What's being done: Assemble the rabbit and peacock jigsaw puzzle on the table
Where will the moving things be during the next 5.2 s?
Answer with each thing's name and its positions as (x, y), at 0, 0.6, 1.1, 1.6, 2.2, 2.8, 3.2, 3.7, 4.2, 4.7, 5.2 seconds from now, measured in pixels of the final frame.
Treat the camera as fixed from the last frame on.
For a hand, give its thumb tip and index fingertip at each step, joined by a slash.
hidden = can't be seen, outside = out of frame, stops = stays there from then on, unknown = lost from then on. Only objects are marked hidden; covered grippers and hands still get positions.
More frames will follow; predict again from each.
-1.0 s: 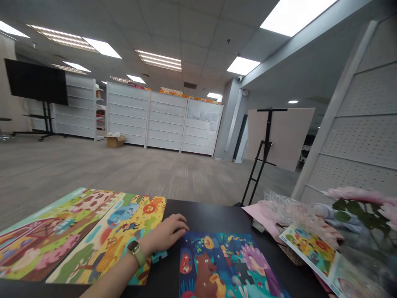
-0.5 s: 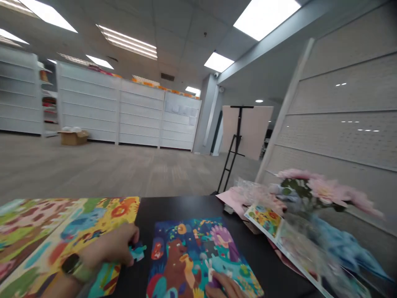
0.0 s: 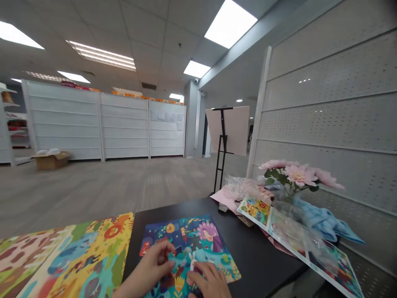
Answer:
dark blue rabbit and peacock puzzle: (185, 254) (185, 254) (185, 254) (185, 254) (185, 254) (185, 254) (185, 254) (180, 259) (180, 283) (190, 255) (190, 253)
yellow safari animal puzzle: (87, 261) (87, 261) (87, 261) (87, 261) (87, 261) (87, 261) (87, 261) (87, 261) outside outside outside
teal jigsaw piece: (173, 258) (185, 272) (197, 244) hidden hidden hidden hidden hidden hidden hidden hidden
left hand: (178, 265)/(174, 257) (184, 275)/(175, 269) (185, 281)/(185, 257) (178, 281)/(184, 269) (194, 262)/(199, 244) (199, 266)/(198, 243) (196, 264)/(194, 239) (155, 234)/(156, 219) (98, 278)/(102, 256) (138, 273)/(138, 251) (150, 280)/(145, 250)
right hand: (191, 290)/(187, 276) (195, 282)/(193, 274) (200, 251)/(196, 242) (202, 242)/(195, 244) (209, 239)/(201, 241) (212, 230)/(205, 230) (196, 247)/(195, 231) (199, 240)/(202, 225) (198, 289)/(190, 255) (184, 251)/(188, 235) (184, 247)/(188, 232)

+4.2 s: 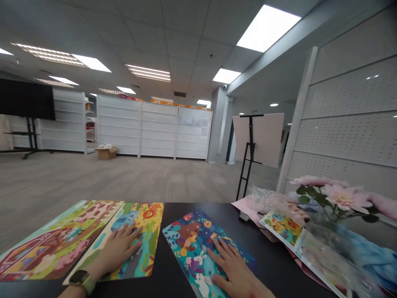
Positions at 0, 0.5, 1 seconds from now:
dark blue rabbit and peacock puzzle: (203, 248) (207, 238) (207, 236)
yellow safari animal puzzle: (127, 236) (150, 243) (150, 243)
left hand: (139, 242)/(142, 228) (166, 248)/(166, 232) (175, 256)/(171, 233)
right hand: (213, 277)/(208, 248) (203, 245)/(207, 232) (203, 241)/(207, 230)

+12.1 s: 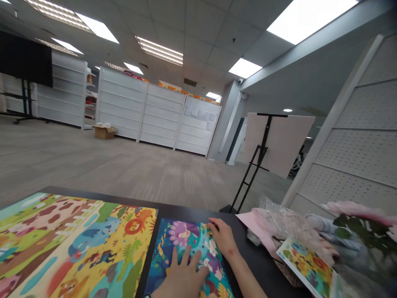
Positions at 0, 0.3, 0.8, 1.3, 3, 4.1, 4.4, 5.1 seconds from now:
dark blue rabbit and peacock puzzle: (187, 265) (187, 265) (187, 265) (187, 265) (223, 258) (237, 251) stops
yellow safari animal puzzle: (105, 251) (105, 251) (105, 251) (105, 251) (105, 251) (105, 251) (101, 269) (135, 253)
left hand: (208, 286)/(210, 272) (204, 289)/(210, 272) (204, 289)/(208, 271) (206, 286)/(207, 270) (246, 291)/(242, 252) outside/(249, 257) (133, 260)/(121, 230) outside/(152, 248)
right hand: (211, 225)/(206, 224) (210, 230)/(207, 228) (213, 230)/(207, 228) (211, 235)/(205, 225) (259, 223)/(261, 219) (256, 284)/(245, 263) (237, 283)/(233, 262) (249, 283)/(242, 265)

